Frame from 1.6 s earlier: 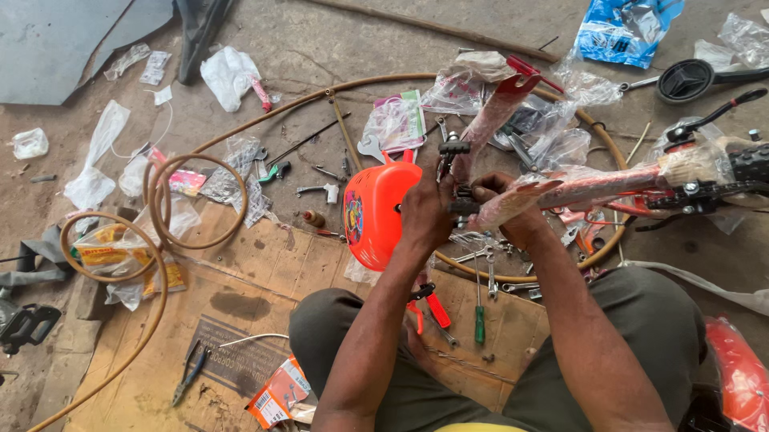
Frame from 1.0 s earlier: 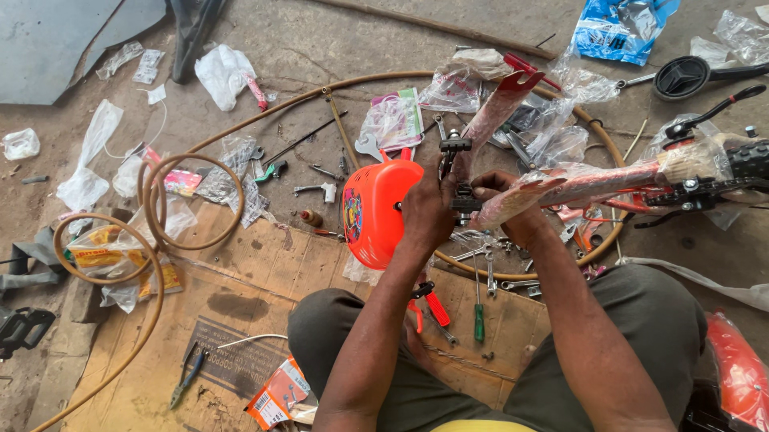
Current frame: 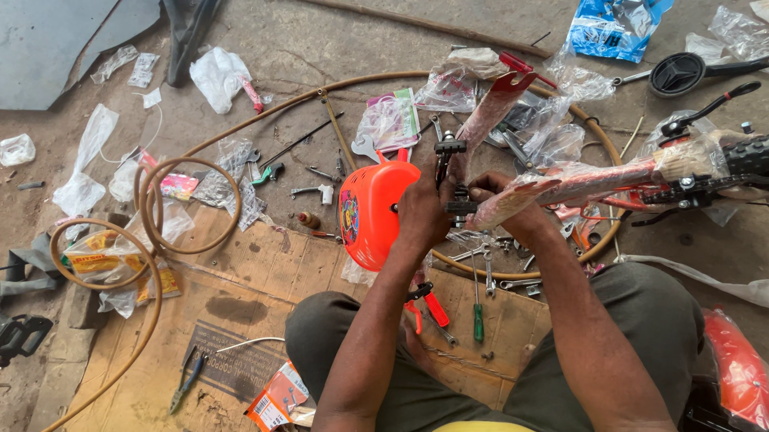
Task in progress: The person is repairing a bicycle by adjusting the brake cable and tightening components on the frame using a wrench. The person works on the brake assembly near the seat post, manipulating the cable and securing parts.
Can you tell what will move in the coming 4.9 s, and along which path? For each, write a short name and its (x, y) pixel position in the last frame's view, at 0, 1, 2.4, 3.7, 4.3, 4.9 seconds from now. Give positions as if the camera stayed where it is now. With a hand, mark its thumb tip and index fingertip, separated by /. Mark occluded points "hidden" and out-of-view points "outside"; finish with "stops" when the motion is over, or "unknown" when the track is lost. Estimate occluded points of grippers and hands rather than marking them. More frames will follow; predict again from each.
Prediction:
black brake caliper: (452, 176) (452, 176) (449, 174) (461, 206) (457, 197) (454, 180)
left hand: (452, 176)/(439, 158) (453, 174)/(442, 163) (447, 177)/(437, 148) (461, 184)/(449, 147) (460, 178)/(445, 147) (448, 182)/(445, 177)

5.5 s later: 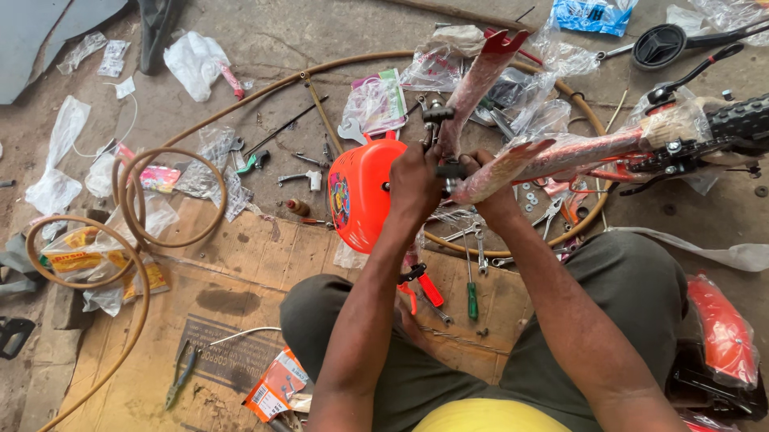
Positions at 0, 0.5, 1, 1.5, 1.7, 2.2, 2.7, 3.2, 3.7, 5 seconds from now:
red child's bicycle with orange basket: (565, 157) (562, 159) (562, 156) (557, 163) (556, 154) (555, 156) (565, 162) (554, 174) stops
black brake caliper: (439, 142) (439, 163) (444, 147) (444, 152) (441, 146) (439, 147) (446, 163) stops
plastic-wrapped red mudguard with wire stay: (723, 330) (723, 330) (723, 330) (723, 330) (723, 330) (723, 330) (723, 330) (723, 330) (706, 324) (604, 135)
left hand: (436, 145)/(429, 159) (440, 164)/(436, 156) (440, 162)/(426, 165) (426, 142)/(414, 134) (422, 145)/(415, 145) (438, 152)/(431, 160) (439, 217)/(421, 206) (678, 204)/(678, 191) (663, 314)/(654, 308) (519, 187)/(514, 179)
right hand: (464, 160)/(460, 171) (462, 161)/(462, 173) (463, 169)/(464, 165) (451, 178)/(459, 185) (453, 182)/(454, 182) (454, 183)/(461, 160) (447, 191)/(456, 178) (613, 170)/(612, 158) (675, 326)/(722, 324) (604, 126)/(593, 118)

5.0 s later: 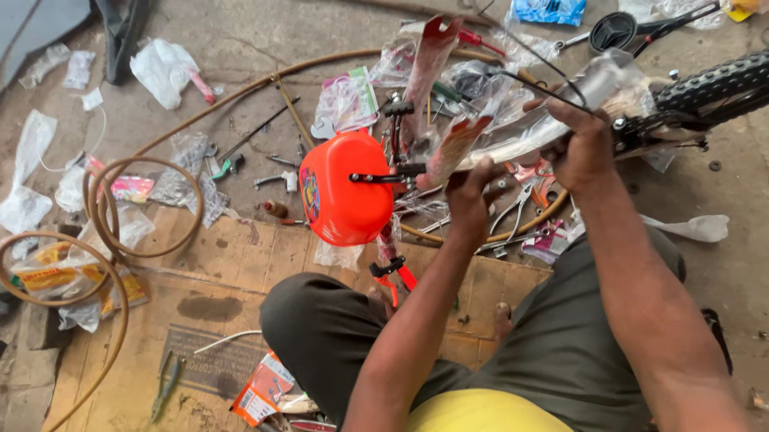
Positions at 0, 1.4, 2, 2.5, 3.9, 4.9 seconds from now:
red child's bicycle with orange basket: (523, 144) (547, 129) (541, 132) (539, 131) (550, 131) (541, 127)
black brake caliper: (399, 139) (413, 133) (411, 134) (405, 131) (387, 140) (379, 136)
plastic-wrapped red mudguard with wire stay: (559, 114) (470, 189) (508, 203) (519, 138) (525, 153) (525, 153)
left hand: (489, 170)/(484, 162) (420, 144)/(417, 149) (413, 143)/(410, 142) (409, 140)/(399, 128) (401, 134)/(394, 115) (389, 144)/(389, 119)
right hand: (560, 106)/(551, 99) (525, 175)/(533, 140) (570, 163)/(554, 154) (520, 126)/(526, 111) (424, 166)/(417, 175) (388, 164)/(391, 161)

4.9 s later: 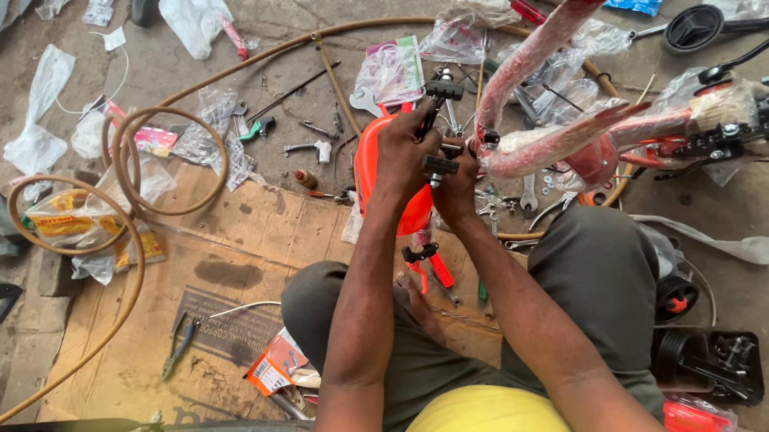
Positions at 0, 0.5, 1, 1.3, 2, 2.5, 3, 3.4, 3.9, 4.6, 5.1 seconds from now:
black brake caliper: (435, 127) (475, 147) (430, 151) (426, 156) (427, 163) (416, 166) (422, 173) (418, 174) (449, 154) (454, 154) (457, 160)
left hand: (435, 134)/(437, 106) (456, 137)/(453, 111) (453, 120)/(433, 126) (461, 110)/(447, 92) (460, 110)/(453, 127) (450, 112)/(448, 143) (455, 117)/(444, 147) (450, 118)/(448, 141) (469, 98)/(459, 127) (463, 97)/(450, 117) (490, 101)/(458, 127)
right hand: (427, 155)/(431, 152) (431, 173)/(441, 154) (431, 178)/(434, 188) (427, 175)/(430, 183) (407, 201)/(417, 176) (413, 188)/(423, 176) (476, 167)/(452, 177) (469, 168)/(449, 178) (434, 198)/(434, 200) (463, 195)/(461, 200) (479, 184)/(482, 170)

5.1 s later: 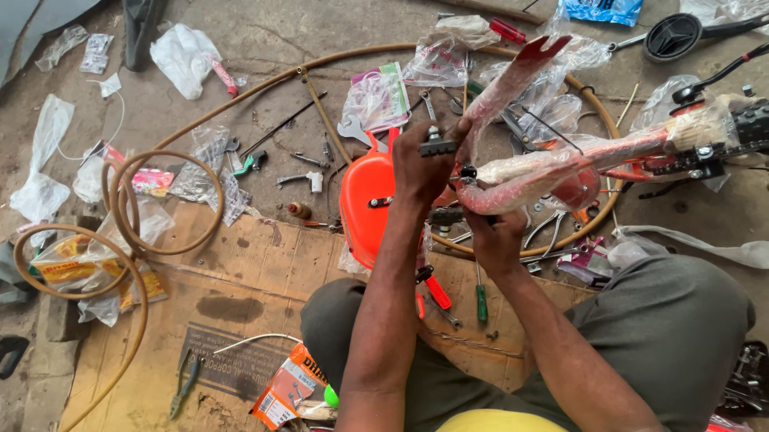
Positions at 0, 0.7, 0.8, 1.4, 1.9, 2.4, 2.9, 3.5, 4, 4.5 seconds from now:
red child's bicycle with orange basket: (583, 156) (576, 149) (577, 149) (577, 153) (579, 155) (572, 152) (565, 151) (581, 153) (602, 164) (599, 160)
black brake caliper: (441, 182) (439, 199) (443, 198) (444, 191) (443, 174) (452, 187) (448, 185) (457, 178) (441, 158) (436, 158)
left hand: (465, 125)/(439, 150) (458, 131)/(440, 156) (457, 133)/(442, 157) (459, 128)/(448, 139) (483, 150)/(462, 141) (473, 137)/(465, 118) (481, 134)/(463, 119) (483, 131)/(465, 114) (479, 141)/(463, 140) (465, 140)/(449, 141)
right hand: (464, 203)/(466, 190) (458, 203)/(464, 193) (458, 204)/(464, 191) (458, 204)/(460, 192) (448, 211)/(456, 192) (461, 210)/(463, 195) (461, 219)/(456, 192) (466, 222)/(457, 202) (461, 197)/(470, 193) (455, 194)/(460, 195)

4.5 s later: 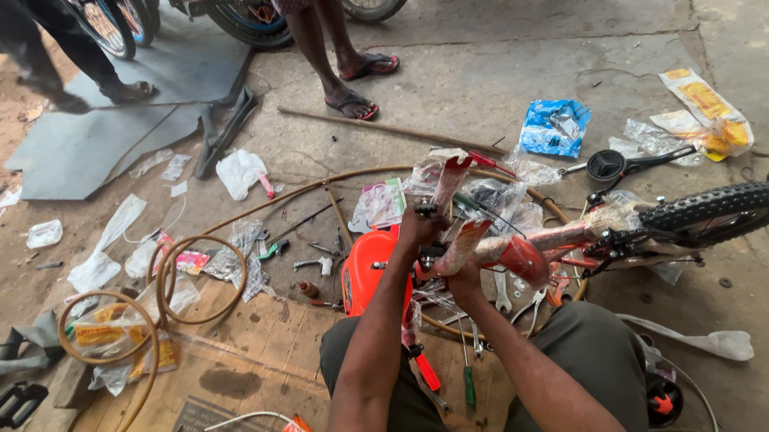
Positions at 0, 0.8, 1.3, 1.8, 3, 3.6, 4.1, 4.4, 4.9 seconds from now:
red child's bicycle with orange basket: (547, 240) (543, 230) (537, 227) (554, 218) (554, 218) (554, 218) (554, 218) (554, 218) (549, 224)
black brake caliper: (427, 232) (420, 210) (420, 205) (421, 196) (409, 198) (390, 211) (387, 200) (384, 201) (408, 198)
plastic-wrapped red mudguard with wire stay: (521, 259) (514, 241) (509, 223) (526, 218) (490, 202) (474, 197) (467, 191) (474, 191) (493, 199)
left hand: (449, 220)/(437, 220) (417, 204)/(405, 180) (408, 196)/(397, 182) (428, 207)/(413, 174) (392, 191)/(399, 175) (400, 207)/(398, 201) (397, 207)/(392, 208) (392, 207)/(390, 206) (400, 211)/(398, 214)
right hand: (439, 259)/(444, 261) (530, 262)/(543, 232) (515, 241)/(539, 225) (546, 199)/(555, 195) (484, 195)/(495, 182) (490, 189)/(507, 174) (478, 190)/(500, 173) (477, 201)/(489, 189) (471, 264)/(462, 259)

